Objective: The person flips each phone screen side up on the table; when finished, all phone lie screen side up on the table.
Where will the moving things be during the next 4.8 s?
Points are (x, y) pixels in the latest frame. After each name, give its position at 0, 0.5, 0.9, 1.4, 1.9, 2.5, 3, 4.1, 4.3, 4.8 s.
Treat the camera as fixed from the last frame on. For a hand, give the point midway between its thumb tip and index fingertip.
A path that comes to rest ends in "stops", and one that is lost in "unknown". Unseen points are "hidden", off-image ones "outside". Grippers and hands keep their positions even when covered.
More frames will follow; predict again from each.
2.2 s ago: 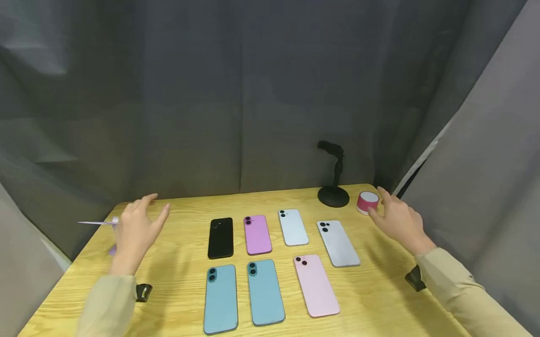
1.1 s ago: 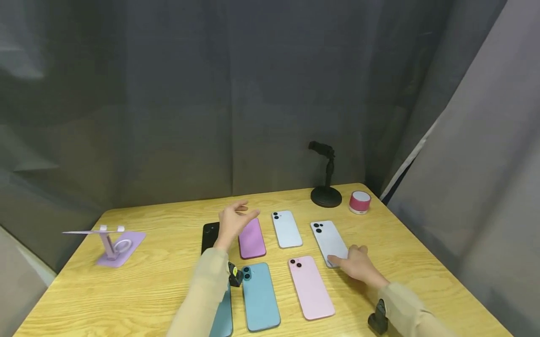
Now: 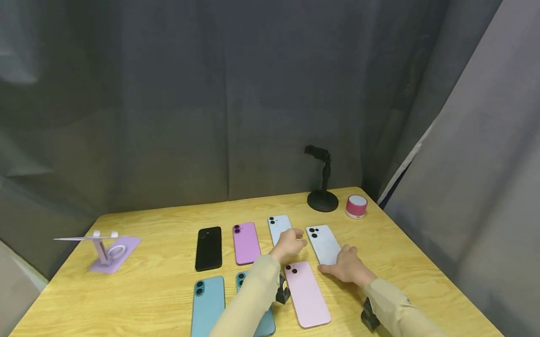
left hand: (311, 234) (314, 232) (320, 233) (318, 233) (320, 232) (321, 225) (320, 221) (316, 237) (322, 244) (325, 245)

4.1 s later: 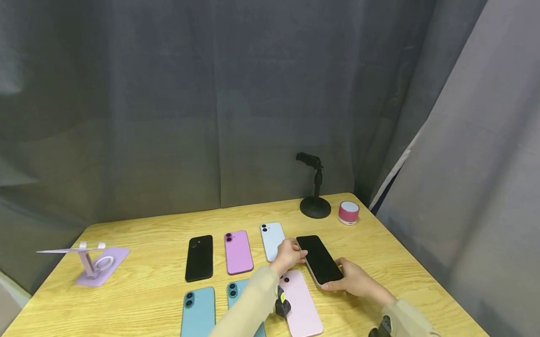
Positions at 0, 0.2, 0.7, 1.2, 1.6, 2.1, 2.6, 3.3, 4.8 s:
left hand: (308, 243) (314, 250) (317, 252) (317, 263) (321, 264) (320, 267) (322, 268) (308, 258) (290, 278)

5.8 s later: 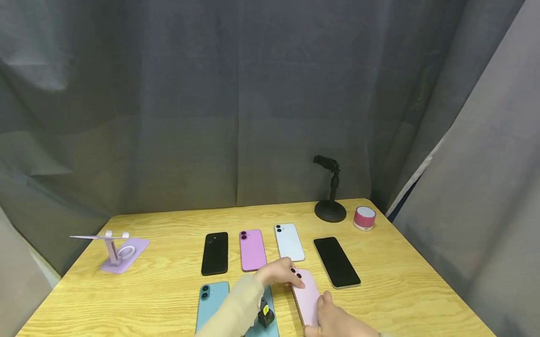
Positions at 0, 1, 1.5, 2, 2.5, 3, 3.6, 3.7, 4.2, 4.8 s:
left hand: (306, 278) (305, 276) (303, 264) (304, 264) (302, 261) (302, 266) (294, 263) (294, 263) (294, 269) (295, 276)
right hand: (317, 311) (313, 308) (308, 307) (304, 302) (306, 284) (311, 286) (318, 278) (319, 277) (320, 279) (321, 283)

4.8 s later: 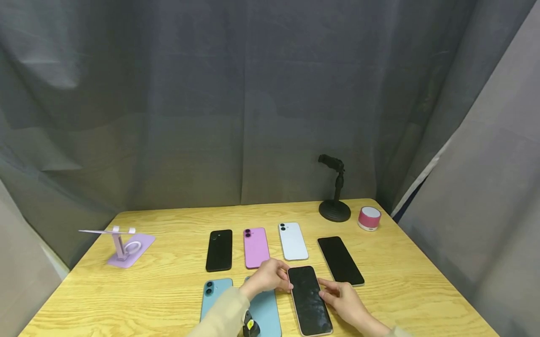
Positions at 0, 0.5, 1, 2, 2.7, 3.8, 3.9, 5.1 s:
left hand: (298, 275) (299, 276) (300, 276) (300, 277) (300, 277) (282, 277) (277, 276) (264, 279)
right hand: (324, 282) (325, 285) (326, 284) (325, 285) (326, 285) (292, 311) (287, 316) unknown

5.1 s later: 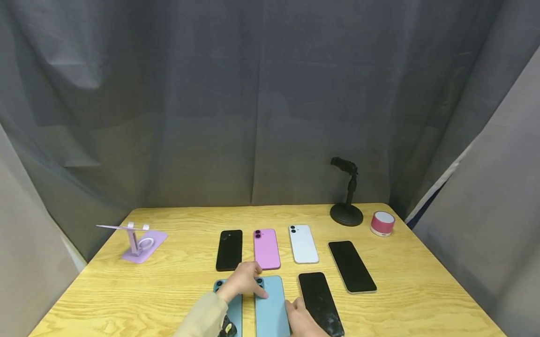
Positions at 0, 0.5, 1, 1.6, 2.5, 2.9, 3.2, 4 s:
left hand: (273, 280) (275, 282) (275, 284) (273, 282) (278, 263) (274, 265) (275, 265) (274, 278)

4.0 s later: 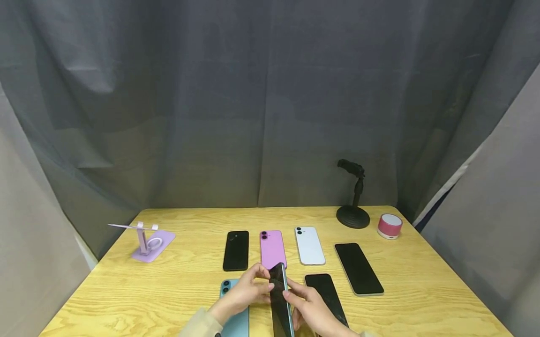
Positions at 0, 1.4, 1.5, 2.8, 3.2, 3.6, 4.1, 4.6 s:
left hand: (280, 278) (271, 281) (271, 281) (273, 288) stops
right hand: (290, 281) (289, 297) (288, 301) (294, 314) stops

